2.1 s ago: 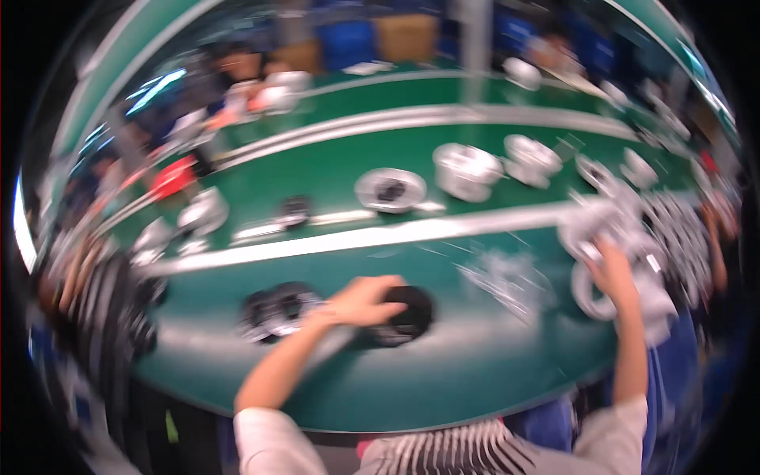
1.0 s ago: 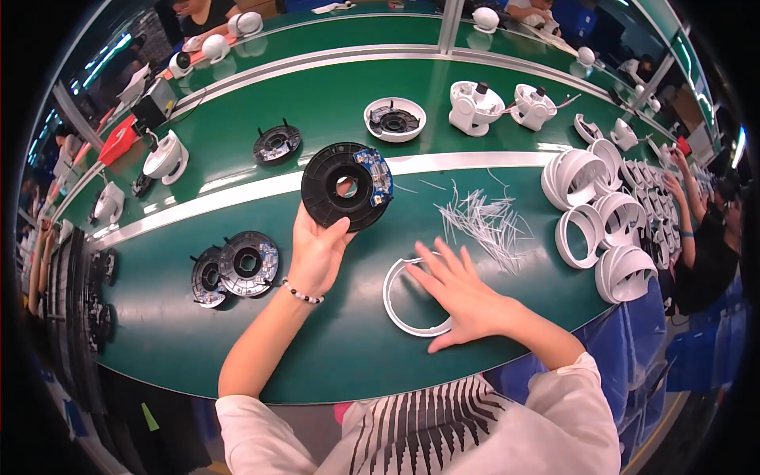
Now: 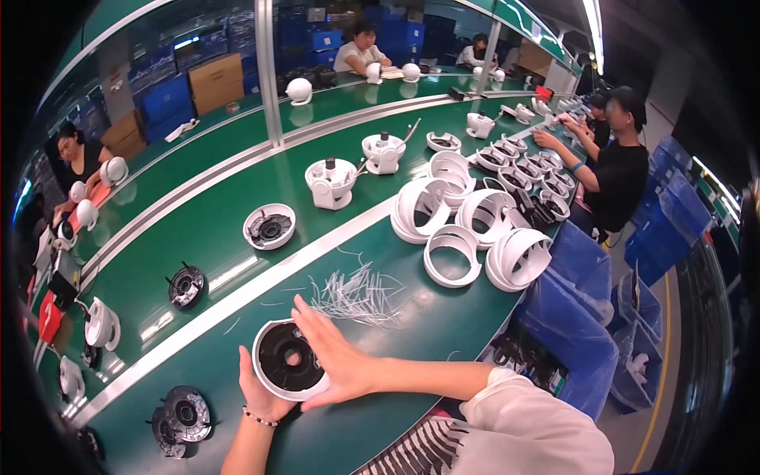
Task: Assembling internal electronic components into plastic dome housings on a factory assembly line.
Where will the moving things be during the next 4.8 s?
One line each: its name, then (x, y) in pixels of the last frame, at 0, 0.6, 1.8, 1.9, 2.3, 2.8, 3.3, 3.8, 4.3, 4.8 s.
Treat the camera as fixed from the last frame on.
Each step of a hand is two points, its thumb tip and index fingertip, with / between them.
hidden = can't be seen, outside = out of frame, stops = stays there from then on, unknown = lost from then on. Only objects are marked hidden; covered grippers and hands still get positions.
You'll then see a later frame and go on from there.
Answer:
black disc with circuit board: (291, 357) (279, 357) (281, 377) (278, 378) (259, 346) (197, 259) (222, 245) stops
white plastic housing ring: (291, 360) (289, 347) (282, 379) (279, 379) (258, 343) (198, 261) (222, 246) stops
black disc with circuit board: (186, 286) (186, 286) (186, 286) (186, 286) (186, 286) (186, 286) (186, 286) (269, 254) (255, 294) (302, 318)
white plastic housing ring: (451, 255) (451, 255) (451, 255) (451, 255) (451, 255) (453, 245) (448, 244) (337, 386) (320, 404) (307, 316)
left hand: (242, 348)/(282, 326) (247, 343)/(278, 326) (239, 350)/(290, 337) (241, 352)/(289, 341) (227, 329)/(256, 314) (170, 264)/(177, 263) (259, 223)/(249, 206) (249, 257)/(247, 248) (239, 320)/(225, 303) (303, 360)/(277, 316)
right hand: (307, 405)/(297, 311) (313, 384)/(311, 284) (315, 408)/(279, 331) (312, 408)/(278, 331) (301, 387)/(294, 312) (431, 264)/(439, 248) (449, 257)/(452, 253) (392, 399)/(378, 393) (348, 429)/(299, 373) (306, 361)/(327, 269)

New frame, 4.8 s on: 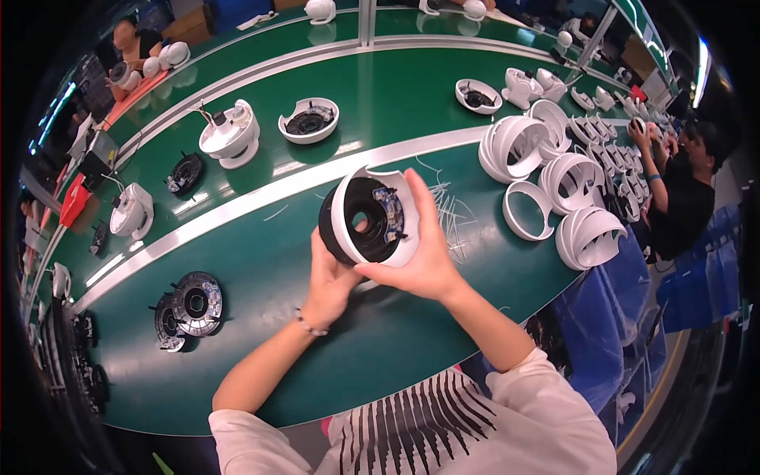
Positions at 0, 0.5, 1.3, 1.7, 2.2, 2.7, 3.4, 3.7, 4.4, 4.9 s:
black disc with circuit board: (360, 222) (345, 253) (346, 268) (340, 250) (351, 251) (335, 215) (280, 133) (290, 130) (319, 125) (346, 121)
white plastic housing ring: (375, 218) (350, 251) (345, 266) (338, 249) (350, 253) (336, 219) (279, 134) (296, 131) (346, 125) (346, 125)
black disc with circuit board: (184, 173) (184, 173) (184, 173) (184, 173) (184, 173) (231, 160) (255, 310) (283, 304) (336, 291) (318, 292)
left hand: (357, 267)/(339, 211) (306, 220)/(348, 209) (305, 241)/(346, 226) (291, 222)/(334, 215) (311, 222)/(345, 238) (238, 177)/(242, 170) (252, 359)/(248, 314) (320, 325)/(318, 287) (322, 278)/(309, 240) (308, 272)/(304, 260)
right hand: (364, 269)/(416, 172) (358, 307)/(382, 192) (354, 318)/(360, 209) (348, 292)/(352, 232) (373, 277)/(358, 261) (341, 252)/(315, 238) (272, 162)/(261, 148) (266, 226)/(254, 214) (279, 113)/(288, 99) (473, 187)/(488, 179)

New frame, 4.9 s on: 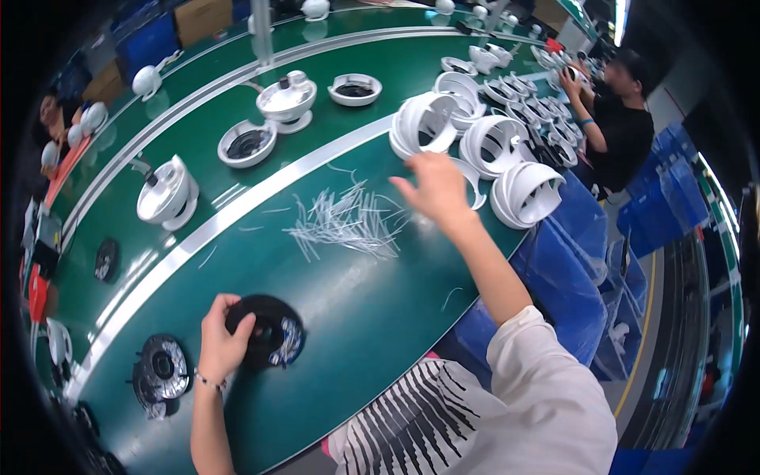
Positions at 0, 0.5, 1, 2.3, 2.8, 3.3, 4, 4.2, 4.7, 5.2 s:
black disc with circuit board: (265, 331) (257, 317) (223, 313) (262, 296) (266, 304) (277, 309) (233, 181) (232, 147) (252, 125) (252, 125)
white plastic housing ring: (464, 185) (453, 210) (312, 330) (262, 295) (275, 295) (274, 310) (234, 181) (233, 148) (252, 126) (252, 126)
black disc with circuit board: (106, 259) (106, 259) (106, 259) (106, 259) (106, 259) (106, 259) (106, 259) (106, 259) (106, 259) (173, 182)
white plastic housing ring: (427, 125) (427, 125) (427, 125) (427, 125) (427, 125) (427, 125) (427, 125) (427, 125) (430, 101) (294, 314)
left hand: (250, 314)/(242, 303) (232, 315)/(232, 302) (205, 316)/(202, 299) (219, 295)/(249, 268) (221, 277)/(267, 260) (215, 283)/(283, 265) (199, 181)/(223, 178) (205, 146)/(218, 145) (177, 160)/(156, 153) (178, 170)/(177, 161)
right hand: (396, 183)/(410, 171) (443, 216)/(455, 211) (355, 366)/(328, 327) (280, 340)/(283, 230) (296, 354)/(288, 227) (301, 352)/(269, 256) (372, 191)/(387, 145) (413, 114)/(435, 86) (399, 109)/(402, 100) (310, 357)/(279, 346)

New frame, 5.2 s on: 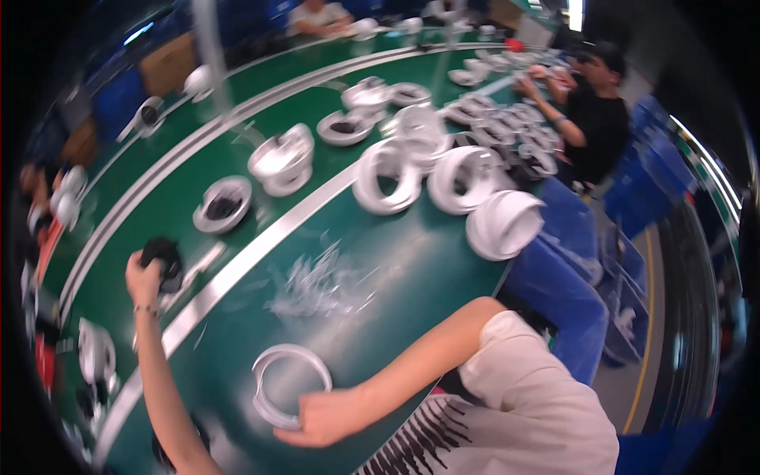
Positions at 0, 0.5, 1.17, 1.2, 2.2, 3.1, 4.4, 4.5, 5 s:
black disc with circuit board: (161, 264) (204, 326) (266, 371) (267, 371) (264, 389) (198, 295) stops
white plastic housing ring: (292, 386) (290, 407) (257, 393) (257, 391) (253, 404) (199, 297) stops
black disc with circuit board: (182, 439) (182, 439) (182, 439) (182, 439) (182, 439) (182, 439) (205, 383) (202, 386) (242, 391)
white plastic housing ring: (387, 176) (387, 176) (387, 176) (387, 176) (387, 176) (404, 205) (302, 441) (281, 433) (247, 383)
left hand: (163, 255)/(161, 245) (205, 380)/(177, 346) (215, 367)/(253, 342) (217, 365)/(252, 341) (253, 369)/(266, 341) (168, 330)/(161, 317) (190, 370)/(187, 372) (181, 366)/(183, 366) (212, 387)/(241, 354)
right hand: (312, 424)/(283, 419) (321, 425)/(271, 357) (288, 414)/(275, 315) (288, 411)/(275, 312) (287, 405)/(269, 324) (384, 190)/(400, 190) (337, 455)/(270, 405) (317, 449)/(262, 380) (269, 413)/(257, 322)

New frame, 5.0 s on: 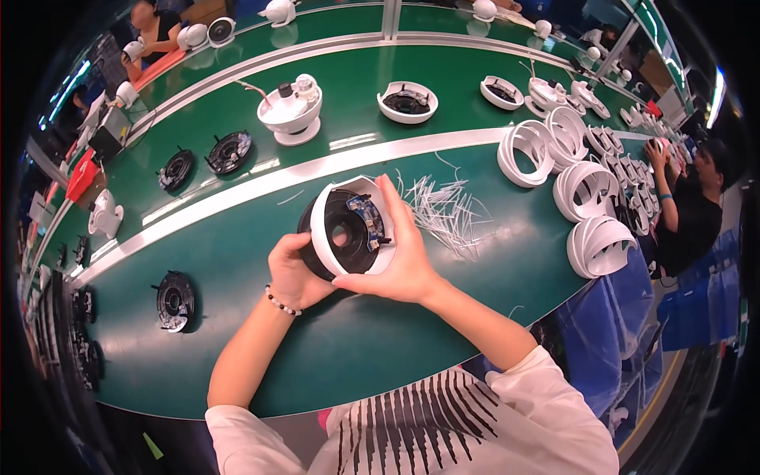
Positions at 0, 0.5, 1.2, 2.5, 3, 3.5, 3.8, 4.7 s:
black disc with circuit board: (341, 235) (342, 245) (349, 225) (321, 221) stops
white plastic housing ring: (353, 229) (342, 244) (357, 221) (318, 215) stops
black disc with circuit board: (229, 152) (229, 152) (229, 152) (310, 118) (332, 147) (419, 194) (398, 199) (387, 211)
white plastic housing ring: (526, 152) (526, 152) (526, 152) (443, 281) (431, 292) (418, 195) (391, 205) (380, 221)
left hand: (298, 223)/(348, 206) (293, 210)/(350, 203) (320, 211)/(347, 185) (296, 112)/(290, 90) (305, 150)/(305, 133) (341, 199)/(388, 173) (330, 180)/(380, 171) (355, 221)/(385, 183)
right hand: (342, 281)/(389, 179) (331, 300)/(371, 193) (331, 277)/(379, 183) (456, 327)/(413, 306) (434, 340)/(434, 241) (383, 259)/(461, 148) (370, 273)/(428, 146) (361, 280)/(406, 168)

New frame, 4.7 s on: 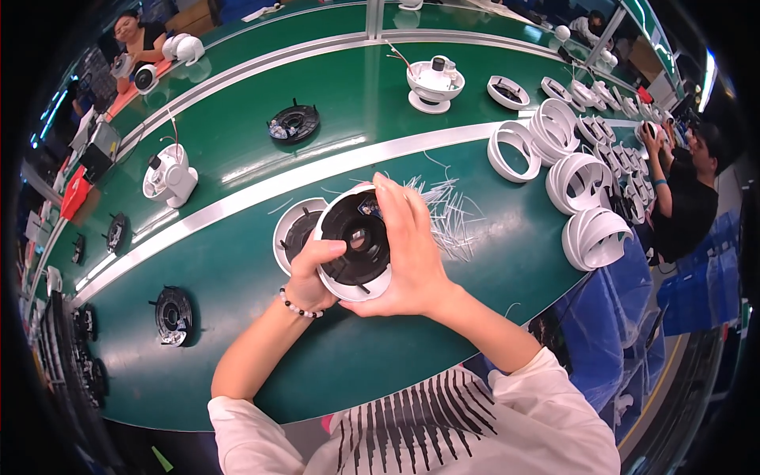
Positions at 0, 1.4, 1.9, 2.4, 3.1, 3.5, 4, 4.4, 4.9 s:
black disc with circuit board: (357, 239) (408, 95) stops
white plastic housing ring: (357, 242) (409, 97) stops
black disc with circuit board: (293, 125) (324, 112) (285, 157) (367, 195) (349, 226) (332, 230) (330, 247) (339, 226) (249, 146)
white plastic housing ring: (514, 151) (487, 206) (441, 327) (422, 220) (361, 226) (350, 221) (331, 246) (338, 224) (250, 147)
left hand: (339, 238)/(368, 197) (304, 114)/(301, 108) (267, 171)/(262, 149) (364, 230)/(334, 182) (296, 199)/(349, 184) (287, 186)/(347, 180) (254, 191)/(344, 188) (285, 201)/(332, 182) (220, 133)/(246, 132)
right hand: (351, 291)/(384, 184) (506, 257)/(504, 252) (448, 373)/(427, 291) (434, 237)/(442, 179) (350, 280)/(395, 163) (348, 292)/(366, 150) (350, 309)/(316, 181) (328, 280)/(363, 160) (490, 165)/(505, 155)

